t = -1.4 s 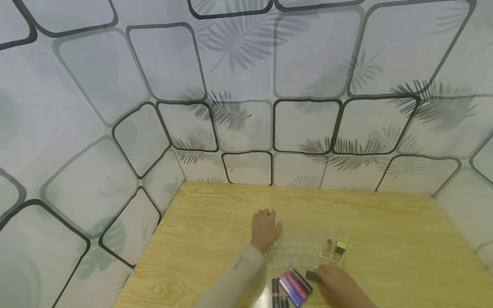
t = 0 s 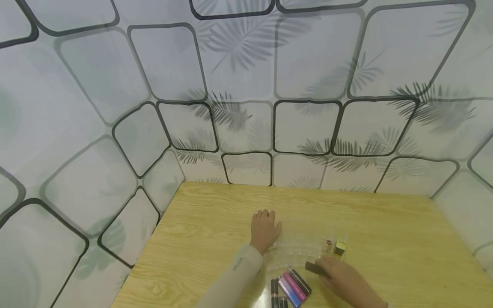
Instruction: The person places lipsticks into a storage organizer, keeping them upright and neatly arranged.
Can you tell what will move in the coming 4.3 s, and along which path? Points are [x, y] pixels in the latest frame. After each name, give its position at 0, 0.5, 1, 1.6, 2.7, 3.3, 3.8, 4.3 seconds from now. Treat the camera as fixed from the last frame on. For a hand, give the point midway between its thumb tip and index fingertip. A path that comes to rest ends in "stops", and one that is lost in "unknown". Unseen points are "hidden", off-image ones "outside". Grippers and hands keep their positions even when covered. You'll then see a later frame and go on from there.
black lipstick: [316, 269] [311, 249] [308, 236] [313, 229] [323, 223] [321, 229] [319, 232] [318, 236]
right hand: [318, 271] [311, 252] [308, 238] [312, 230] [322, 223] [319, 228] [318, 231] [316, 236]

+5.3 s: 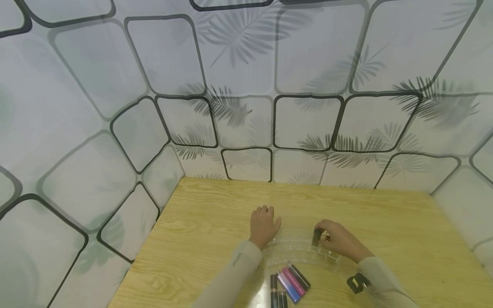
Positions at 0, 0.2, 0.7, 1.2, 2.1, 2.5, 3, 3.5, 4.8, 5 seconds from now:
dark lipstick with clear cap: [299, 275] [299, 275] [299, 275] [299, 275] [299, 275] [295, 271] [295, 271] [294, 270] [300, 261] [300, 254]
right hand: [317, 237] [317, 236] [312, 233] [305, 243] [297, 273] [295, 275] [297, 273] [296, 272] [294, 261] [296, 254]

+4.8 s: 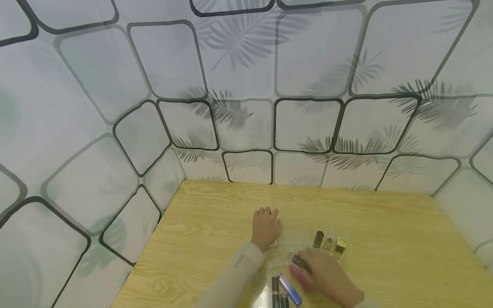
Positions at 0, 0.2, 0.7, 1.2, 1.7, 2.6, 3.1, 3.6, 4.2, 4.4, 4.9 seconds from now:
dark lipstick with clear cap: [300, 263] [301, 255] [297, 246] [301, 236] [306, 230] [308, 231] [306, 233] [306, 235] stops
right hand: [295, 263] [297, 256] [295, 246] [299, 239] [304, 230] [305, 234] [305, 237] stops

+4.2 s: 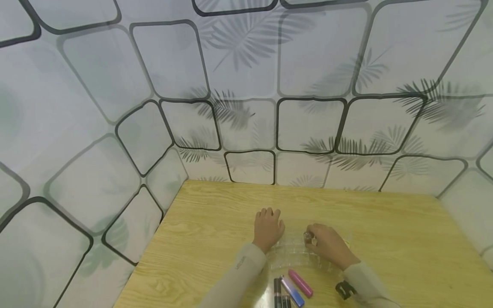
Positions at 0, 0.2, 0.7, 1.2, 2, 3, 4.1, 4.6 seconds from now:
right hand: [306, 242] [307, 243] [308, 242] [307, 239] [304, 244] [295, 275] stops

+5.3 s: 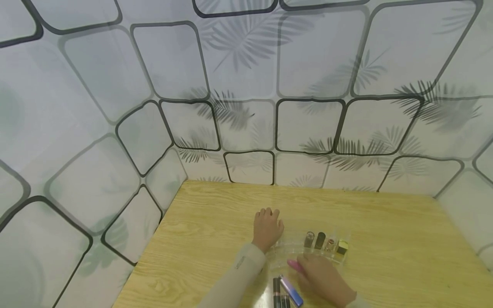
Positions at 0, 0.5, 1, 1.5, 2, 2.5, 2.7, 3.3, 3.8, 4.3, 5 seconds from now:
pink lipstick: [296, 266] [299, 250] [297, 241] [298, 238] [299, 231] [298, 230] [298, 231] [297, 234] [296, 236] [298, 237] [297, 240]
right hand: [295, 269] [297, 253] [294, 243] [295, 239] [295, 233] [295, 234] [295, 236] [295, 237] [295, 240] [296, 241] [294, 234]

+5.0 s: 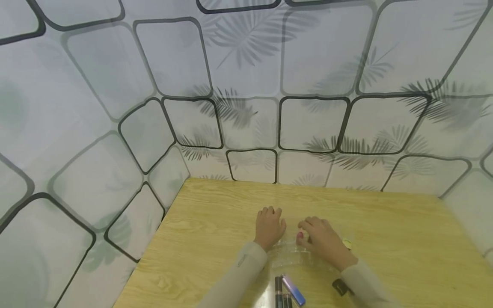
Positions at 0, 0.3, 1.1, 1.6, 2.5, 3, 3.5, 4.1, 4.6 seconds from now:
blue and lilac gradient lipstick: [293, 290] [293, 290] [293, 290] [293, 290] [293, 290] [292, 290] [288, 284] [290, 280] [293, 282]
right hand: [297, 233] [297, 242] [290, 281] [290, 281] [295, 279] [289, 280] [287, 282] [290, 280] [296, 283]

